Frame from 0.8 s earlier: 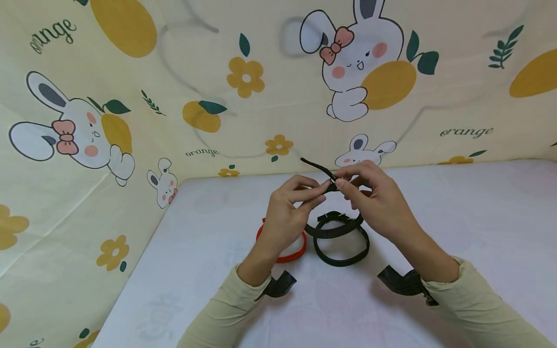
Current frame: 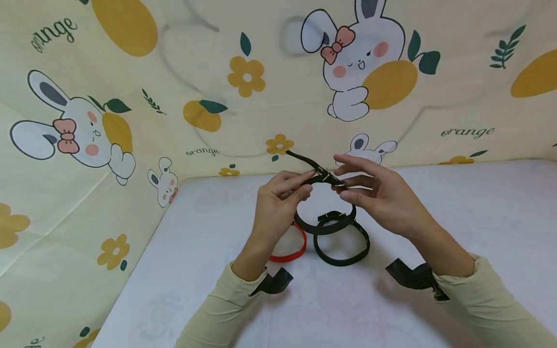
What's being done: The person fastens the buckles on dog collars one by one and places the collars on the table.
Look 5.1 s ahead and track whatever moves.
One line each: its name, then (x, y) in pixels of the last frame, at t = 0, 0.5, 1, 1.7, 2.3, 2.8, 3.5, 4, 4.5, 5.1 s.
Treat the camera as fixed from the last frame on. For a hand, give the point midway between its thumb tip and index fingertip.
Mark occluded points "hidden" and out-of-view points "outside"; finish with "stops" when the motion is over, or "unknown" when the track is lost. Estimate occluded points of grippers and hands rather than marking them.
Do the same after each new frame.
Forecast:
left hand: (318, 180) (322, 181) (320, 181) (311, 176) (315, 182) (331, 194) (329, 194) (327, 190) (313, 178) (318, 185)
right hand: (341, 176) (346, 172) (345, 174) (344, 177) (344, 179) (342, 179) (343, 193) (335, 194) (342, 184) (340, 189)

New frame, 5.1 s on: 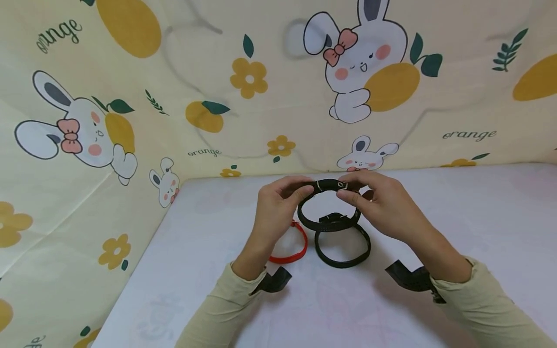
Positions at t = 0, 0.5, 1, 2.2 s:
black dog collar with metal buckle: (329, 205) (330, 203) (323, 192) (309, 191)
left hand: (320, 186) (314, 183) (303, 177) (299, 189)
right hand: (342, 191) (346, 177) (347, 192) (327, 189)

